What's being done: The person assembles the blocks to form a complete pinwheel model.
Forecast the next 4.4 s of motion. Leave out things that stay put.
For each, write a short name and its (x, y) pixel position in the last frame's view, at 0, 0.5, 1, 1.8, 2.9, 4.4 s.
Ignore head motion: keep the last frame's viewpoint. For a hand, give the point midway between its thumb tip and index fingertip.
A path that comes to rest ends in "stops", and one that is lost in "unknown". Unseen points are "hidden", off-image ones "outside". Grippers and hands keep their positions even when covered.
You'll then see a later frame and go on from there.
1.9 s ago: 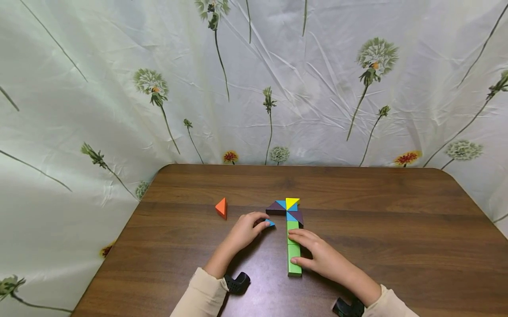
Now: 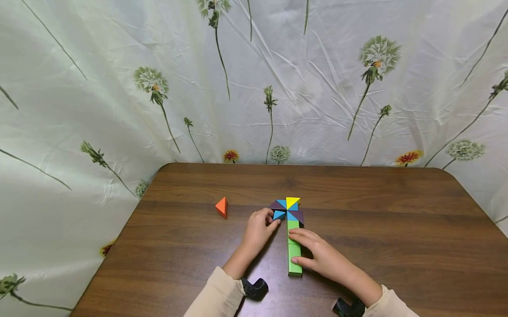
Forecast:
orange triangular block: (221, 206) (221, 206) (221, 206) (221, 206) (222, 206) (274, 219)
left hand: (275, 220) (277, 220) (276, 220) (246, 202) (222, 209) (274, 223)

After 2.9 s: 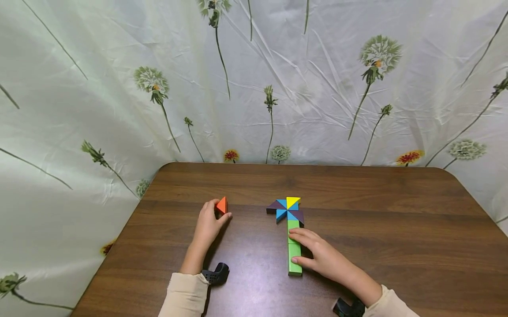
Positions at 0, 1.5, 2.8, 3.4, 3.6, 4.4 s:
orange triangular block: (222, 205) (274, 219) (279, 227) (281, 226) (281, 226) hidden
left hand: (222, 209) (274, 223) (276, 233) stops

